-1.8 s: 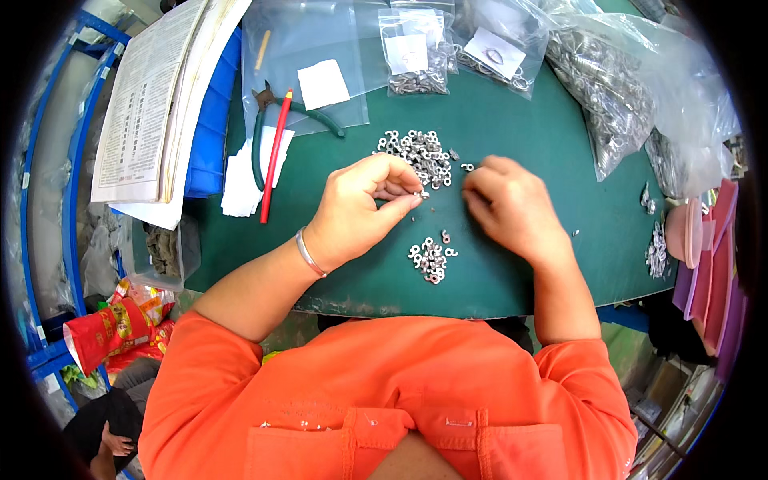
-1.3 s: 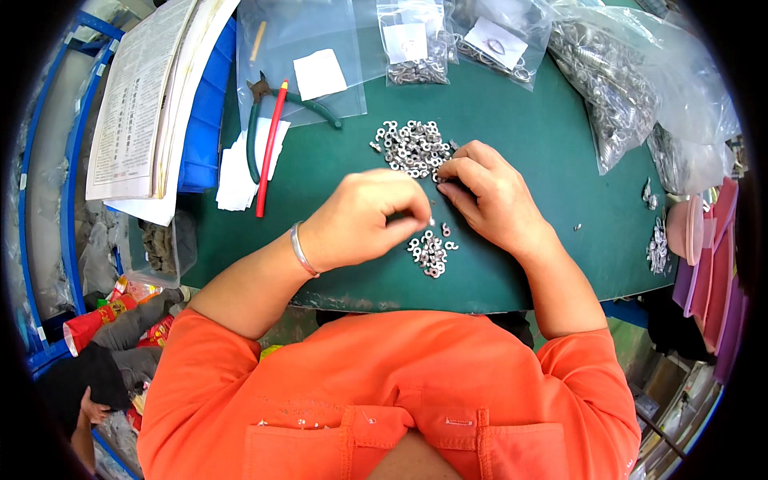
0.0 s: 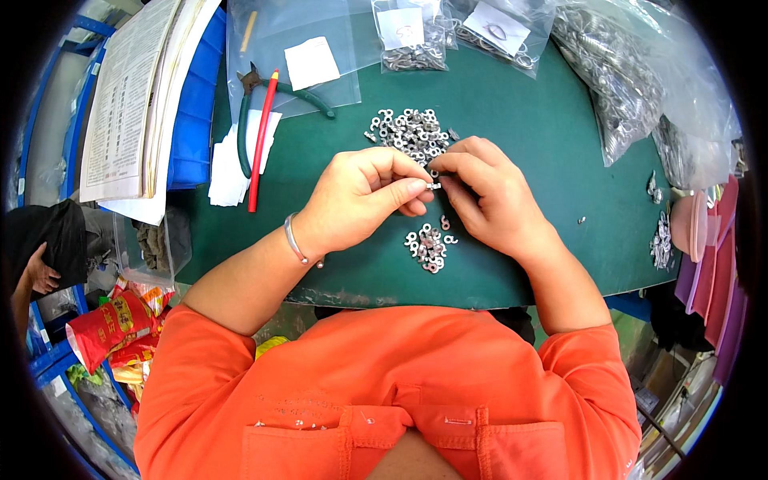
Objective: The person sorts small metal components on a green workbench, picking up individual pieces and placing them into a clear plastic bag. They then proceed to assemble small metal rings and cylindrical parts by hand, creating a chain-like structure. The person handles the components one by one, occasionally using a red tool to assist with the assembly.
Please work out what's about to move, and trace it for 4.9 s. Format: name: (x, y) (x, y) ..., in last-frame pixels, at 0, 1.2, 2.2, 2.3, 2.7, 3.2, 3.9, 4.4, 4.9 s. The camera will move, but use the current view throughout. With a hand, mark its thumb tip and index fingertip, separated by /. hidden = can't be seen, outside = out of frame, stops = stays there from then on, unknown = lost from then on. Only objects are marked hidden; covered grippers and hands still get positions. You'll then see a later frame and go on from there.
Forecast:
small silver metal hook: (467, 148) (467, 148) (467, 148) (467, 148) (444, 173) (440, 177) (442, 192) hidden hidden
small silver metal hook: hidden hidden hidden hidden hidden hidden hidden (444, 168) (436, 185)
left hand: (419, 183)/(425, 181) (425, 193)/(428, 185) (425, 196)/(426, 187) (422, 196)/(425, 187) (420, 196)/(421, 173) (423, 201)/(423, 173) (429, 211)/(424, 199) (411, 189)/(418, 165) (419, 195)/(423, 173)
right hand: (449, 182)/(444, 170) (445, 194)/(452, 182) (446, 198)/(447, 188) (444, 201)/(446, 190) (451, 180)/(456, 168) (451, 185)/(449, 173) (456, 188)/(450, 173) (456, 174)/(451, 158) (451, 191)/(450, 179)

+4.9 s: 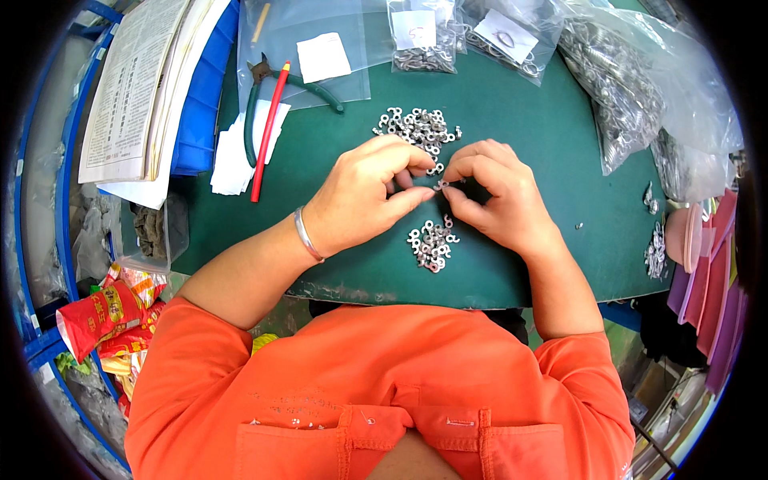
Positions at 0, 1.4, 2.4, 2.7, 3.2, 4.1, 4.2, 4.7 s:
small silver metal hook: (440, 185) (433, 235) hidden hidden hidden hidden hidden hidden
small silver metal hook: hidden hidden hidden hidden hidden hidden (418, 166) (446, 181)
left hand: (423, 193)/(429, 172) (423, 234)/(426, 227) (422, 186)/(426, 173) (420, 190)/(424, 178) (427, 194)/(428, 178) (396, 150)/(397, 138) (395, 158)/(400, 145) (414, 178)/(413, 163)
right hand: (454, 191)/(454, 179) (457, 182)/(461, 171) (445, 190)/(453, 176) (442, 194)/(444, 182) (445, 192)/(451, 179) (436, 183)/(425, 174) (441, 181)/(430, 171) (455, 180)/(447, 172)

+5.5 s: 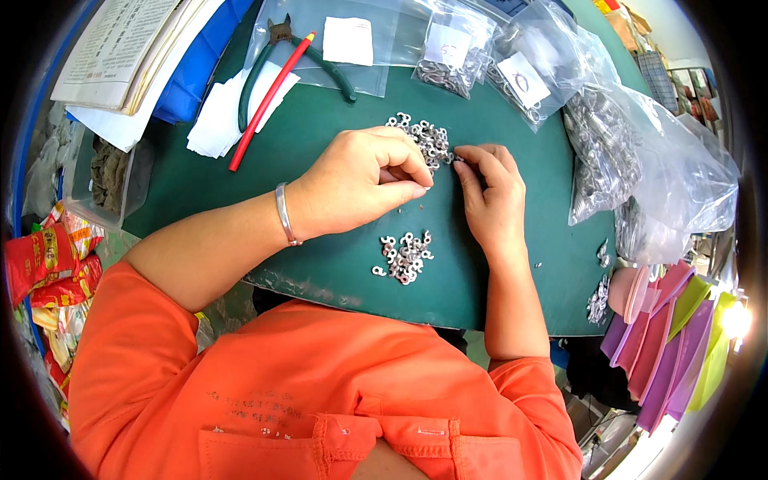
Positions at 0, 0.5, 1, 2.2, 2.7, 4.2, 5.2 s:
small silver metal hook: (427, 187) (440, 189) (431, 212) hidden hidden hidden hidden
left hand: (415, 192)/(422, 185) (422, 194)/(427, 187) (414, 218)/(420, 210) (407, 187)/(420, 173) (402, 169)/(410, 158) (414, 199)/(423, 181) (393, 181)/(405, 166)
right hand: (462, 165)/(463, 152) (447, 192)/(456, 178) (435, 225)/(440, 220) (440, 202)/(448, 192) (443, 200)/(445, 192) (445, 204)/(448, 197) (439, 191)/(428, 174)

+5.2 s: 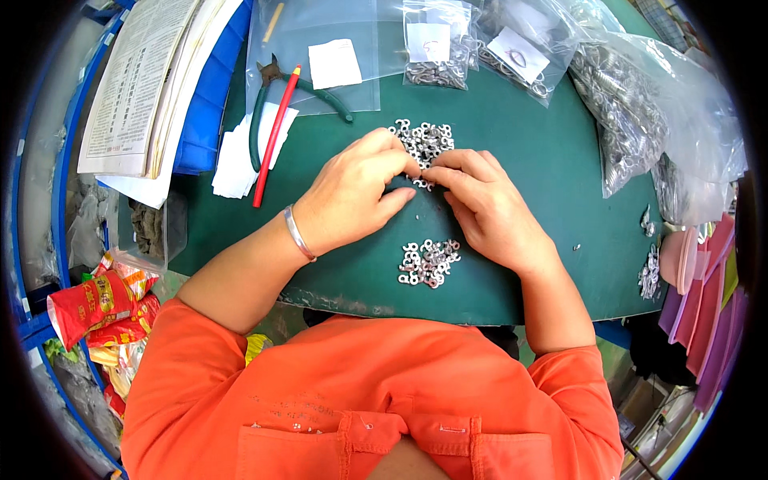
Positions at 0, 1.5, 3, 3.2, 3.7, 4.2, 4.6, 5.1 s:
small silver metal hook: hidden (455, 180) (457, 183) (454, 202) hidden hidden hidden hidden
small silver metal hook: hidden hidden hidden hidden (434, 200) (452, 196) (453, 204) hidden
small silver metal hook: hidden hidden hidden hidden (434, 181) (435, 190) (442, 193) (425, 264)
left hand: (408, 189)/(415, 172) (428, 194)/(431, 185) (432, 186)/(431, 188) (430, 186)/(429, 195) (418, 223)/(418, 213) (423, 193)/(431, 182) (434, 194)/(441, 188) (421, 253)/(419, 245)
right hand: (454, 190)/(439, 176) (457, 188)/(457, 177) (466, 185)/(459, 180) (462, 201)/(455, 195) (449, 213)/(448, 204) (459, 201)/(460, 193) (459, 203)/(455, 202) (472, 209)/(470, 197)

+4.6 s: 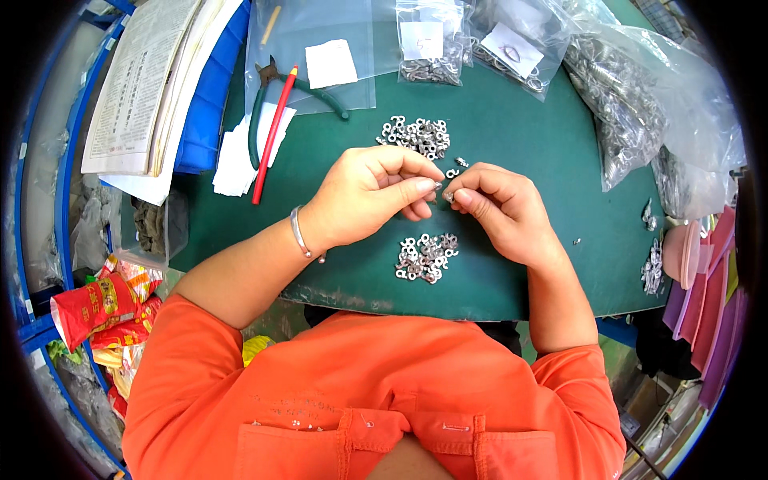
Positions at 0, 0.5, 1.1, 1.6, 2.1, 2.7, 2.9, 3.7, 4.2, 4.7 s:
small silver metal hook: (437, 186) (422, 257) hidden hidden hidden hidden hidden hidden hidden hidden
small silver metal hook: hidden (462, 190) (456, 203) (442, 190) (434, 199) (431, 171) (430, 175) (423, 256) hidden hidden
small silver metal hook: hidden hidden hidden hidden hidden hidden hidden hidden (418, 182) (437, 194)
small silver metal hook: hidden hidden hidden hidden hidden hidden hidden hidden (439, 180) (454, 193)
left hand: (429, 187)/(436, 181) (417, 247)/(416, 239) (407, 181)/(415, 172) (418, 180)/(421, 175) (426, 203)/(433, 188) (422, 171)/(429, 163) (421, 177)/(427, 164) (418, 246)/(422, 241) (412, 182)/(414, 170) (427, 200)/(431, 174)
right hand: (455, 196)/(451, 195) (468, 202)/(466, 190) (459, 204)/(452, 203) (458, 185)/(458, 174) (462, 189)/(467, 181) (463, 175)/(467, 166) (462, 175)/(463, 167) (454, 225)/(445, 214) (445, 186)/(448, 175) (447, 198)/(465, 170)

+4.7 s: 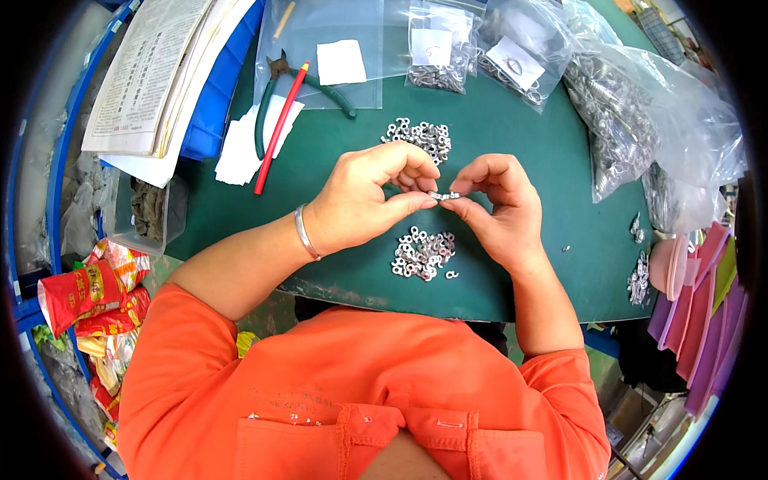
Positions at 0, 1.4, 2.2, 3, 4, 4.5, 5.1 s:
small silver metal hook: hidden (420, 179) (427, 177) (434, 185) hidden hidden hidden
small silver metal hook: hidden hidden (443, 178) hidden (446, 186) (435, 197) hidden
left hand: (426, 201)/(432, 176) (408, 184)/(418, 170) (416, 175)/(423, 163) (423, 181)/(431, 174) (423, 209)/(420, 196) (424, 203)/(430, 186) (410, 251)/(413, 244)
right hand: (445, 201)/(465, 174) (446, 186)/(441, 169) (446, 185)/(455, 170) (444, 192)/(447, 183) (450, 192)/(460, 168) (439, 201)/(442, 197) (449, 194)/(447, 184)

